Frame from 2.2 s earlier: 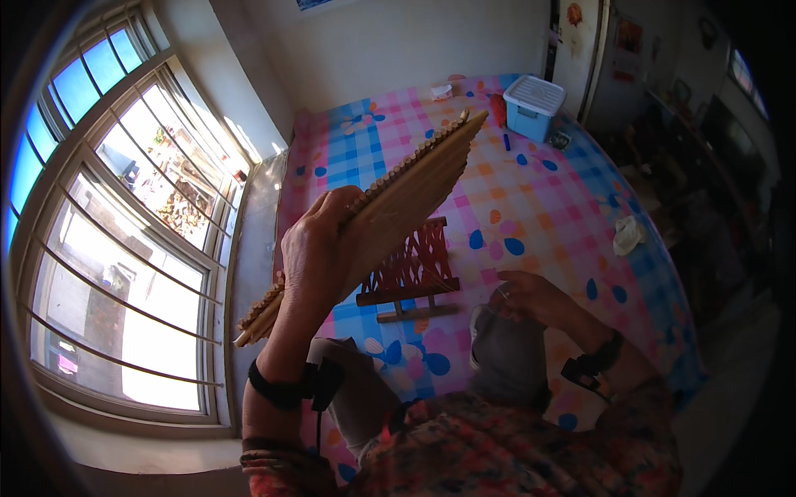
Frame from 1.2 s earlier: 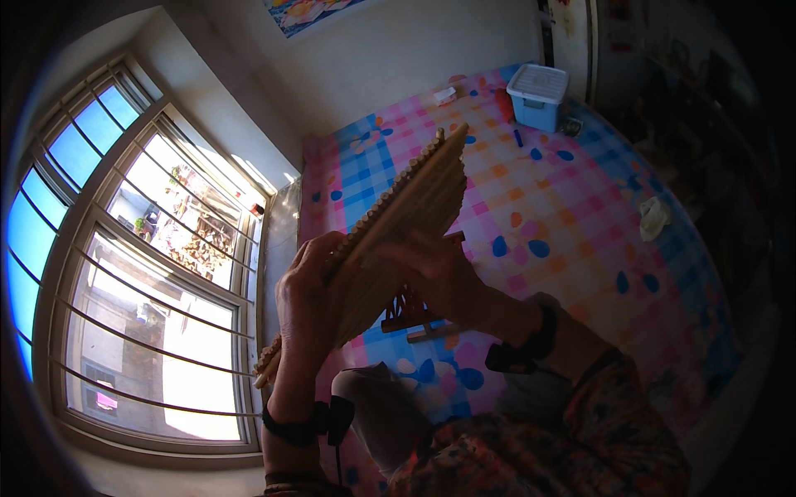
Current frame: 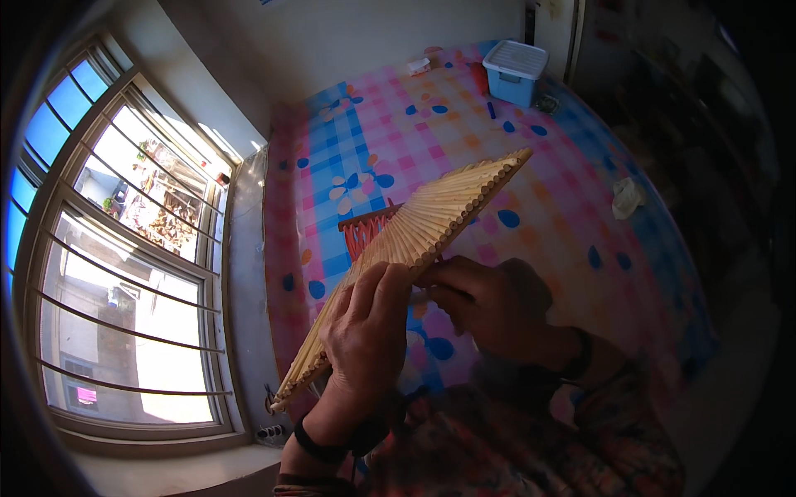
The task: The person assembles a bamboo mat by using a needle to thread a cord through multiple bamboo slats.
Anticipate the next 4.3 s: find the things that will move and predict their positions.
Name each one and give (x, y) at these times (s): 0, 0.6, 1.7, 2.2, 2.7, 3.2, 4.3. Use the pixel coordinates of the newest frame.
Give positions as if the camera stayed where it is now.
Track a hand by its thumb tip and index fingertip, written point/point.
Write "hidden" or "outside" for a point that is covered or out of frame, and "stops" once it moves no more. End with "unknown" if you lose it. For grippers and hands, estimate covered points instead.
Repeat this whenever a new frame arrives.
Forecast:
bamboo slat mat: (400, 246) (445, 263) (419, 283) stops
left hand: (398, 288)/(398, 274) (418, 337)/(420, 323) (434, 365)/(440, 340) (435, 372)/(443, 347) unknown
right hand: (435, 296)/(421, 279) (457, 352)/(441, 336) (465, 374)/(450, 358) (465, 378)/(452, 359) (464, 381)/(452, 360) (463, 384)/(449, 365) (449, 364)/(441, 347)

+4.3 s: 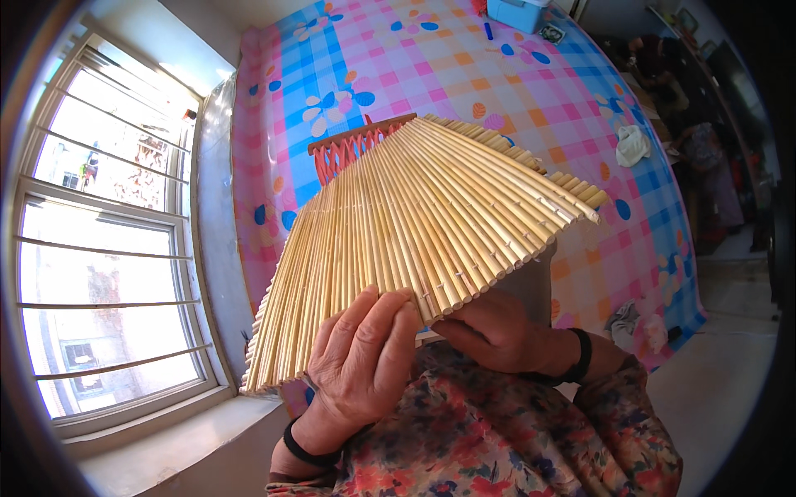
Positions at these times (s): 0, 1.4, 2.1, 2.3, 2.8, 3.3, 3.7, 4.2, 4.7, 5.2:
bamboo slat mat: (400, 226) (311, 113) (345, 85) (351, 85) (353, 85) (358, 87) (356, 86) (383, 102) (438, 156) (442, 160)
needle with white cord: hidden (350, 173) (331, 118) (327, 105) (318, 76) (319, 81) hidden hidden hidden hidden
left hand: (404, 326)/(405, 303) (246, 155)/(231, 121) (302, 111)/(288, 77) (309, 108)/(298, 78) (302, 112)/(295, 81) (313, 111)/(300, 83) (309, 116)/(296, 88) (349, 142)/(337, 114) (420, 192)/(414, 164) (417, 199)/(421, 174)
right hand: (439, 333)/(429, 312) (384, 194)/(372, 171) (359, 124)/(344, 87) (364, 124)/(348, 87) (364, 122)/(347, 88) (368, 130)/(347, 93) (362, 141)/(343, 103) (390, 161)/(367, 116) (460, 212)/(447, 169) (458, 223)/(446, 184)

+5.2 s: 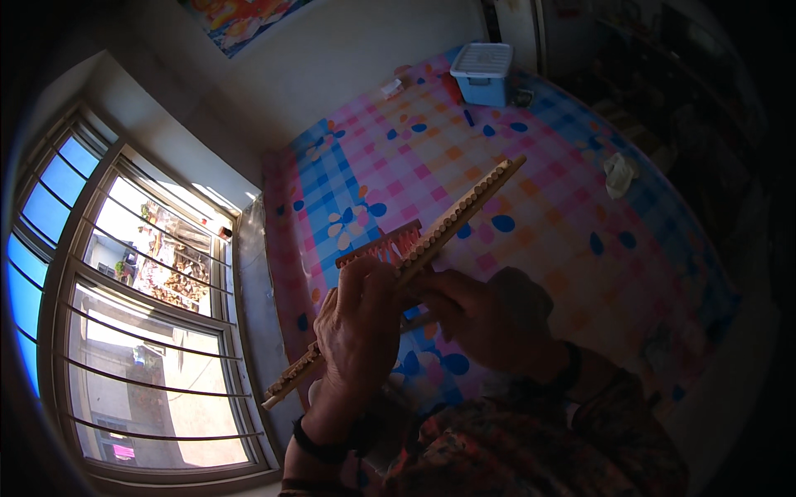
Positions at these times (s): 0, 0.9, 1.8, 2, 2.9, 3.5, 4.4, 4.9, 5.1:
bamboo slat mat: (405, 266) (427, 270) (427, 273) (426, 273) (419, 273) (429, 309) (432, 303) stops
left hand: (395, 292)/(393, 277) (420, 311)/(424, 295) (423, 320)/(424, 297) (422, 315)/(422, 299) (424, 328)/(428, 302) (461, 391)/(462, 375) (455, 375)/(461, 345) stops
right hand: (426, 302)/(413, 280) (465, 334)/(458, 323) (464, 336)/(450, 331) (464, 335)/(449, 331) (458, 327)/(444, 324) (481, 393)/(471, 381) (480, 371)/(461, 372) (473, 364)/(458, 368) (467, 358)/(457, 363)

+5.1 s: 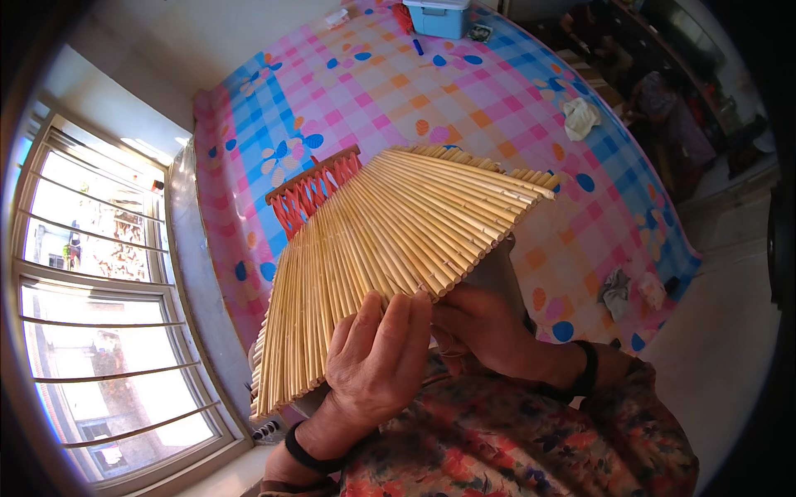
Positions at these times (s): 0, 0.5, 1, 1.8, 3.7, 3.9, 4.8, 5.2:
bamboo slat mat: (379, 239) (374, 237) (354, 208) (350, 201) (314, 317) (308, 320) (306, 322) (301, 324)
needle with white cord: hidden hidden (384, 278) hidden (372, 371) (369, 380) stops
left hand: (413, 331)/(416, 293) (402, 320)/(409, 279) (326, 261)/(330, 222) (314, 246)/(310, 217) (375, 396)/(378, 387) (379, 399)/(379, 393) (375, 404)/(375, 393) (372, 404)/(369, 394)
right hand: (429, 309)/(416, 315) (428, 284)/(409, 293) (379, 284)/(358, 247) (389, 237)/(387, 241) (388, 371)/(382, 363) (379, 379)/(376, 371) (377, 379)/(379, 375) (371, 378)/(373, 375)

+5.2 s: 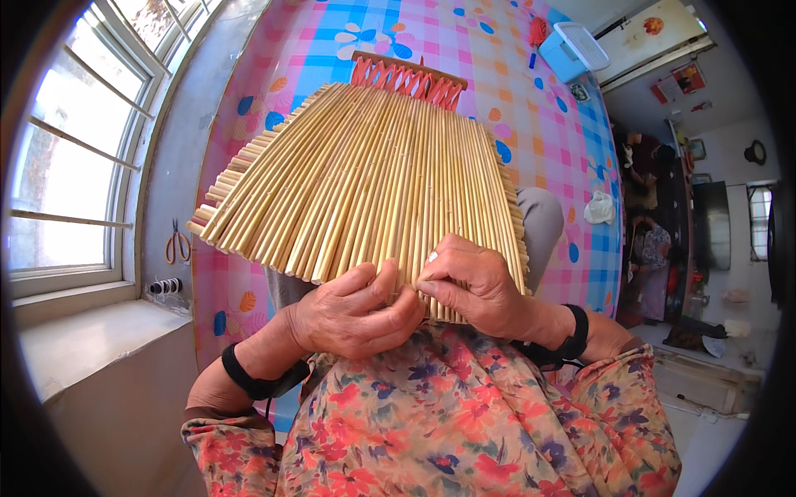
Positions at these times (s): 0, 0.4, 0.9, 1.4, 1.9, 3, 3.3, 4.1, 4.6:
bamboo slat mat: (376, 181) (374, 185) (364, 184) (358, 183) (360, 182) (355, 175) (357, 173) (354, 169) (373, 99)
needle with white cord: (414, 287) (488, 208) (556, 144) (405, 278) (406, 269) (372, 236) (378, 231) (463, 195) (533, 111)
left hand: (392, 315)/(411, 301) (389, 321)/(407, 306) (379, 318)/(394, 307) (376, 322)/(391, 310) (377, 321)/(389, 311) (370, 318)/(383, 310) (371, 316)/(384, 306) (364, 279)/(384, 264) (409, 105)/(437, 67)
right hand: (429, 284)/(436, 281) (504, 192)/(501, 197) (624, 1)/(598, 3) (413, 295)/(404, 281) (408, 277)/(404, 278) (377, 242)/(359, 251) (381, 235)/(362, 245) (479, 168)/(458, 167) (574, 103)/(550, 95)

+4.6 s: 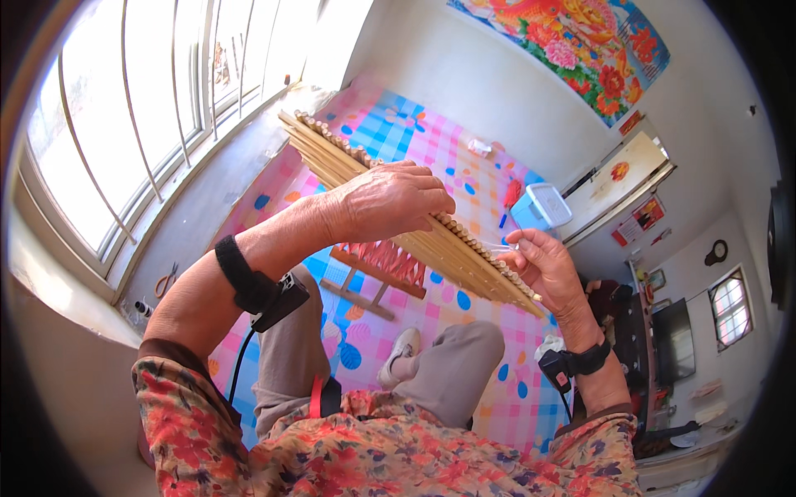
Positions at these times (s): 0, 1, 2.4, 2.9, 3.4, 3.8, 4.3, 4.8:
bamboo slat mat: (404, 224) (417, 205) (427, 184) (428, 183) (426, 186) (423, 189) (418, 184) (417, 177)
needle with white cord: (498, 247) hidden (457, 192) (460, 198) (455, 201) (451, 199) (449, 179) (442, 148)
left hand: (424, 232)/(446, 211) (443, 199)/(468, 165) (454, 197)/(450, 184) (453, 205)/(449, 197) (450, 205)/(446, 204) (442, 191)/(444, 197) (450, 188)/(441, 183) (437, 146)/(441, 154)
right hand: (525, 239)/(509, 236) (517, 222)/(513, 223) (480, 216)/(490, 201) (481, 215)/(492, 206) (477, 220)/(486, 209) (476, 220)/(487, 214) (469, 205)/(474, 193) (464, 182)/(462, 180)

